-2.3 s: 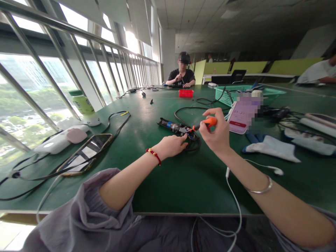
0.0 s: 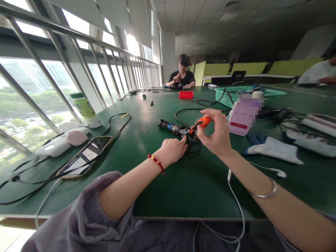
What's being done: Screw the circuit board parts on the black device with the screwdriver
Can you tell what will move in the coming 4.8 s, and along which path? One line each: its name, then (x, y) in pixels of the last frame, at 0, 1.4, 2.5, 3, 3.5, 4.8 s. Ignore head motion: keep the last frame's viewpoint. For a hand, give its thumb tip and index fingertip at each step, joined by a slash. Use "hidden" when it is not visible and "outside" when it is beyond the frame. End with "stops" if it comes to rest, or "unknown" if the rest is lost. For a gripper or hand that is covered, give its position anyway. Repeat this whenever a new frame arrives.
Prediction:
orange-handled screwdriver: (198, 125) (199, 125) (201, 126) (202, 126) (202, 129) (204, 127)
left hand: (187, 147)/(185, 137) (185, 146)/(181, 145) (184, 148)/(184, 141) stops
right hand: (198, 127)/(199, 118) (199, 126)/(201, 116) (200, 125)/(203, 115) (199, 124)/(202, 118) (199, 126)/(201, 119) (203, 119)/(204, 122)

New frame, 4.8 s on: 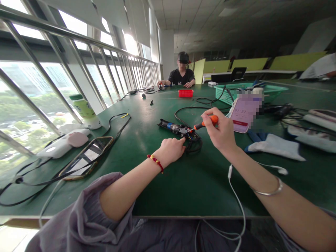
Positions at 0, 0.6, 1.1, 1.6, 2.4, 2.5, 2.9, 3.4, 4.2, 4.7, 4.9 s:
left hand: (184, 147)/(183, 139) (183, 145)/(185, 139) (185, 144)/(185, 140) (186, 144)/(187, 139) (180, 133)/(178, 137) (181, 132)/(179, 135) (184, 137)/(183, 139) (184, 139)/(182, 140) stops
right hand: (201, 116)/(202, 120) (200, 123)/(202, 113) (199, 124)/(200, 116) (199, 123)/(201, 116) (198, 124)/(200, 117) (199, 124)/(200, 116) (205, 120)/(207, 128) (199, 122)/(201, 127) stops

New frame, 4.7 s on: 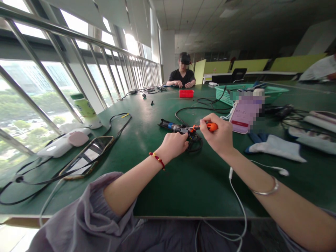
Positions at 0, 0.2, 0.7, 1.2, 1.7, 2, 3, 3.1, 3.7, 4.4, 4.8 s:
orange-handled screwdriver: (203, 127) (203, 127) (200, 123) (201, 127) (198, 121) (200, 122) (199, 121) (200, 127) (200, 124) (188, 145) (188, 143)
black corded device with circuit board: (176, 128) (176, 128) (176, 128) (177, 128) (177, 128) (177, 128) (177, 128) (177, 129) (177, 129) (155, 128) (131, 127)
left hand: (187, 142)/(185, 138) (186, 142)/(185, 137) (187, 142)/(185, 137) (181, 135)/(179, 132) (181, 137)/(180, 131) (181, 137)/(180, 132) (182, 139)/(180, 130) (182, 139)/(180, 130) (176, 133)/(180, 122) (164, 130)/(157, 128) (138, 126)/(131, 123)
right hand: (200, 122)/(202, 127) (201, 122)/(203, 127) (199, 125)/(202, 116) (198, 123)/(202, 117) (198, 125)/(201, 114) (199, 124)/(201, 115) (198, 125)/(200, 114) (197, 125)/(199, 119) (197, 126)/(198, 118) (187, 153)/(181, 146) (188, 154)/(182, 148)

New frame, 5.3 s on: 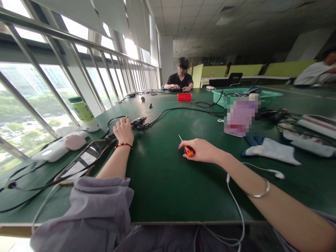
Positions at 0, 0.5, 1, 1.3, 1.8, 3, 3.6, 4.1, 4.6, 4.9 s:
orange-handled screwdriver: (186, 147) (192, 133) (201, 126) (197, 129) (197, 130) (197, 130) (192, 129) (192, 129) (194, 131) (194, 132)
black corded device with circuit board: (126, 130) (132, 120) (177, 138) (177, 139) (177, 138) (177, 136) (174, 131) stops
left hand: (128, 127)/(130, 123) (135, 120)/(135, 113) (184, 138)/(183, 134) (143, 128)/(148, 123) (140, 132)/(149, 124) (143, 131)/(151, 130) (140, 135)/(146, 133) (153, 141)/(158, 142) (183, 147)/(185, 148) (179, 139)/(182, 140)
right hand: (185, 158)/(181, 151) (190, 140)/(186, 134) (196, 132)/(195, 123) (194, 135)/(193, 130) (194, 135)/(192, 131) (192, 137)/(193, 132) (187, 132)/(189, 130) (187, 135)/(187, 128) (190, 137)/(189, 130) (189, 138)/(188, 131)

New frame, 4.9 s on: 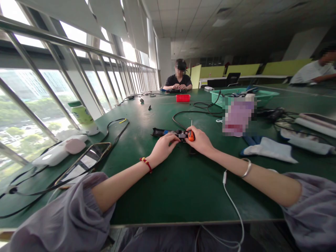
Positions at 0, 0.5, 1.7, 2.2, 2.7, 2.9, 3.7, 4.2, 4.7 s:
orange-handled screwdriver: (192, 133) (191, 134) (192, 133) (192, 133) (192, 134) (197, 129) (204, 127) (202, 129) (201, 126)
left hand: (177, 141)/(180, 142) (179, 134)/(181, 136) (184, 136)/(187, 135) (185, 139)/(187, 140) (184, 139)/(187, 139) (182, 140)/(187, 137) (183, 140)/(178, 132) stops
right hand: (187, 139)/(186, 132) (185, 141)/(185, 132) (190, 140)/(187, 133) (190, 141)/(186, 134) (189, 140)/(186, 133) (193, 130)/(193, 125) (203, 119)/(206, 126) (201, 123)/(203, 127) (200, 127)/(204, 119)

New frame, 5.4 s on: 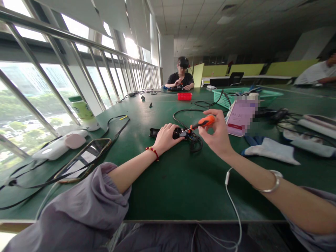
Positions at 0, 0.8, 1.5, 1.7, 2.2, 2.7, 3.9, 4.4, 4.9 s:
orange-handled screwdriver: (200, 124) (203, 129) (200, 125) (202, 129) (199, 125) (202, 130) (192, 142) (192, 142) (202, 130)
left hand: (183, 138)/(180, 130) (184, 137)/(180, 130) (184, 137)/(180, 130) (184, 137)/(180, 130) (184, 137)/(179, 130) (183, 137)/(180, 131) (183, 137)/(180, 131) (180, 130)/(182, 127) (183, 134)/(185, 124)
right hand: (198, 127)/(203, 117) (197, 125)/(203, 117) (197, 127)/(204, 117) (198, 126)/(202, 123) (197, 128)/(203, 115) (196, 126)/(204, 116) (196, 124)/(200, 121) (204, 119)/(198, 121) (197, 127)/(198, 129)

